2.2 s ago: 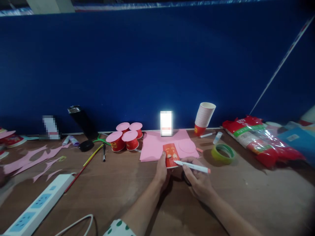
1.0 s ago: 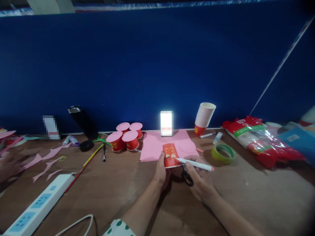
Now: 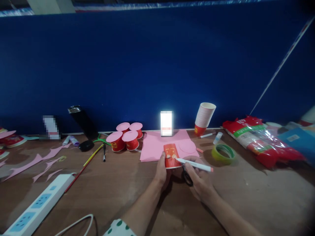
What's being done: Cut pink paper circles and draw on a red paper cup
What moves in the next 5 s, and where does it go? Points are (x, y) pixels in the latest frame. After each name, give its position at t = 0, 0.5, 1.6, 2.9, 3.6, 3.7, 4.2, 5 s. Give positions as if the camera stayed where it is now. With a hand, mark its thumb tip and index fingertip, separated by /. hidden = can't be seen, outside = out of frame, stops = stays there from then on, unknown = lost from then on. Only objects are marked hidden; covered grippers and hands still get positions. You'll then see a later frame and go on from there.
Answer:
white marker with orange end: (195, 165) (195, 164) (194, 167) (195, 166) (195, 164) (194, 164) (201, 162) (193, 169)
right hand: (185, 163)/(184, 161) (186, 163)/(184, 161) (185, 165)/(183, 164) (185, 165)/(184, 165) (186, 163)/(185, 164) (186, 163)/(184, 164) (192, 160)/(189, 158) (194, 171)/(184, 156)

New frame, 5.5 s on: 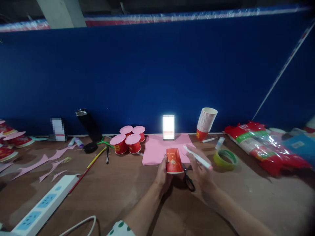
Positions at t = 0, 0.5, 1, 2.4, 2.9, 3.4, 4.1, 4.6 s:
white marker with orange end: (198, 158) (190, 161) stops
right hand: (190, 155)/(187, 148) (183, 157)/(180, 152) (183, 158)/(179, 152) (182, 157)/(181, 155) stops

